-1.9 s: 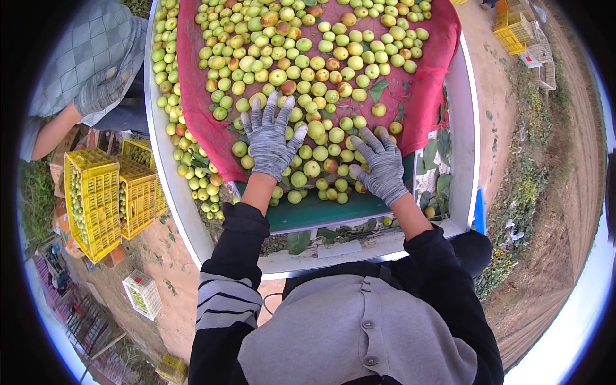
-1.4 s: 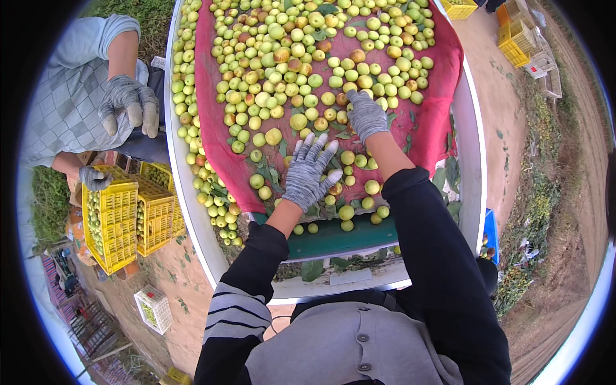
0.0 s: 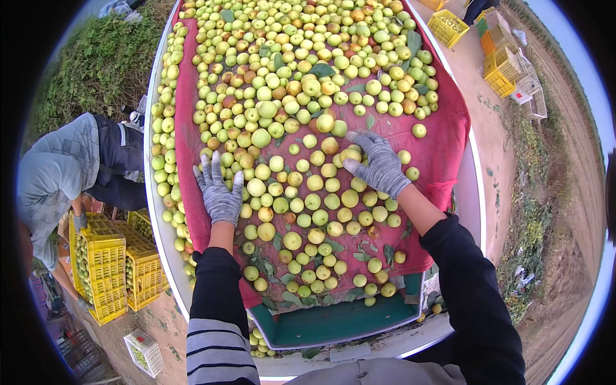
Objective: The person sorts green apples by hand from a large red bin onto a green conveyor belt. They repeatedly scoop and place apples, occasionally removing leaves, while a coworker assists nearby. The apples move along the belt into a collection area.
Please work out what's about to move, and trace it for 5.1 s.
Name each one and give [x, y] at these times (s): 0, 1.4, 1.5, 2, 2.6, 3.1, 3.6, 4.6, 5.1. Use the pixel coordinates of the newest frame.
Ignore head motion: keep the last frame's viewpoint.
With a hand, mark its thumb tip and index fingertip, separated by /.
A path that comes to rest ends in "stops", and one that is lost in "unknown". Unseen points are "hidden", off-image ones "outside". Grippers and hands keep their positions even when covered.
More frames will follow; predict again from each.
reddish-brown apple: hidden hidden hidden hidden [372, 271] [462, 309] hidden hidden hidden
left hand: [239, 175]/[215, 154] [317, 297]/[300, 277] [314, 299]/[295, 282] [278, 292]/[303, 285] [331, 294]/[329, 272] [296, 279]/[318, 265] [297, 279]/[320, 263] [300, 281]/[322, 264] [324, 280]/[338, 259]
right hand: [354, 151]/[361, 122] [345, 255]/[346, 229] [341, 241]/[344, 213] [321, 188]/[325, 165] [363, 285]/[369, 262] [453, 314]/[460, 304] [445, 334]/[454, 322] [366, 203]/[364, 189] [356, 261]/[364, 247]

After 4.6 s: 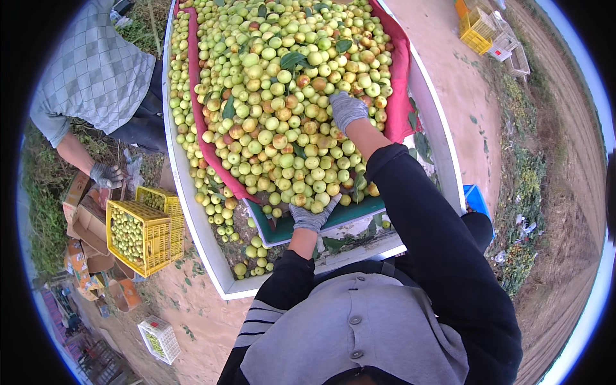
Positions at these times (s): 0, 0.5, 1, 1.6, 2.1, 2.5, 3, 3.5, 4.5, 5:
dark green leaf: [294, 62] [294, 62] [294, 62] [294, 62] [294, 62] [294, 62] [294, 62] [289, 77] [303, 104] hidden
left hand: [291, 185]/[310, 174] [311, 182]/[324, 170] [307, 182]/[323, 166] [307, 177]/[322, 165] [304, 180]/[323, 169] [303, 182]/[324, 170] [302, 185]/[326, 173] [304, 189]/[325, 176] stops
right hand: [337, 110]/[334, 101] [336, 160]/[342, 147] [388, 162]/[390, 151] [468, 191]/[470, 180] [373, 163]/[365, 156] [507, 249]/[512, 235] [319, 186]/[311, 169] [301, 71]/[292, 66] [295, 115]/[307, 106] [502, 247]/[517, 243]

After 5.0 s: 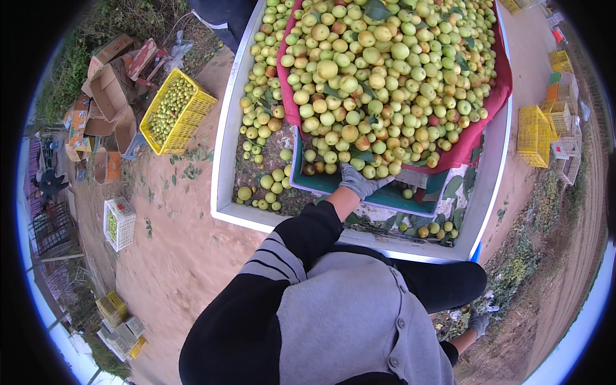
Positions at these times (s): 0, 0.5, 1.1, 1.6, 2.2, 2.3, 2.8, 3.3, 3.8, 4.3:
sprig of green leaves: [346, 91] [346, 91] [326, 114] [310, 132] [424, 184] [423, 195] hidden hidden hidden hidden
small red apple: hidden hidden hidden hidden hidden hidden hidden hidden [395, 165] [459, 309]
left hand: [346, 151]/[373, 149] [342, 152]/[371, 147] [348, 156]/[377, 155] [347, 157]/[376, 154] [346, 141]/[369, 138] [350, 141]/[373, 142] [366, 147]/[377, 139] [345, 147]/[371, 149] [346, 142]/[381, 141] [381, 178]/[373, 147]
right hand: [475, 308]/[487, 312] [395, 174]/[388, 155] [347, 132]/[347, 122] [345, 157]/[348, 132] [399, 189]/[393, 166] [406, 193]/[413, 175] [500, 302]/[514, 299] [385, 155]/[386, 156] [389, 174]/[401, 159] [468, 314]/[478, 317]

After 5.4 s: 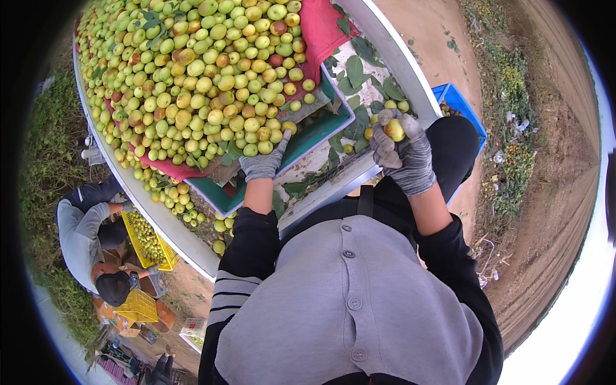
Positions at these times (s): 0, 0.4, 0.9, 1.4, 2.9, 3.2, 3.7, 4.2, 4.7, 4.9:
left hand: [291, 134]/[260, 119] [299, 144]/[268, 123] [244, 146]/[261, 130] [242, 153]/[260, 131] [240, 153]/[263, 132] [236, 148]/[258, 127] [239, 151]/[259, 135] unknown
right hand: [418, 114]/[388, 117] [296, 109]/[290, 93] [281, 75]/[276, 66] [236, 120]/[212, 126] [256, 91]/[234, 90] [285, 55]/[260, 43] [257, 77]/[226, 70] [224, 128]/[203, 134] [297, 77]/[272, 68] [291, 90]/[269, 86]

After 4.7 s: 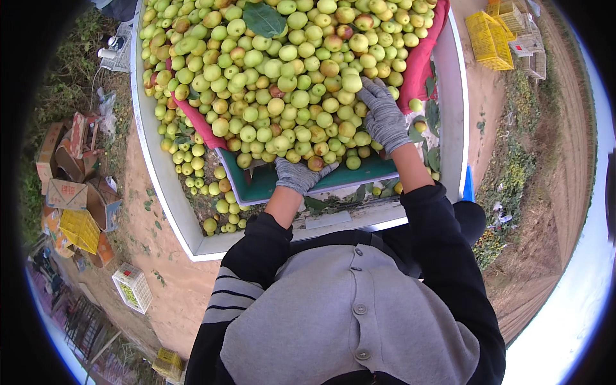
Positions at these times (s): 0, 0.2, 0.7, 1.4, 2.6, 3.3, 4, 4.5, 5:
large green leaf: [264, 19] [264, 19] [264, 19] [264, 19] [264, 19] [264, 19] [264, 19] [263, 30] [566, 129]
right hand: [373, 108]/[356, 86] [363, 118]/[345, 102] [283, 112]/[278, 96] [268, 120]/[268, 115] [361, 85]/[359, 76] [456, 147]/[461, 130] [323, 111]/[323, 89] [284, 64]/[280, 46] [449, 68]/[453, 63]

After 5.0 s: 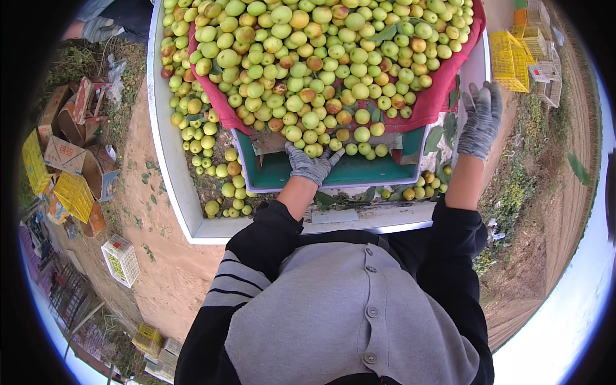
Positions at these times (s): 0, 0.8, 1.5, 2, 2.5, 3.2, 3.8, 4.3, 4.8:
left hand: [289, 136]/[313, 128] [278, 141]/[305, 126] [283, 136]/[305, 122] [283, 136]/[301, 126] [281, 144]/[298, 140] [284, 131]/[304, 126] [296, 134]/[315, 132] stops
right hand: [479, 87]/[483, 83] [283, 101]/[279, 93] [445, 150]/[434, 142] [490, 150]/[495, 137] [402, 35]/[400, 27] [407, 101]/[425, 91] [400, 119]/[415, 105] [462, 127]/[467, 133] [439, 38]/[430, 20]

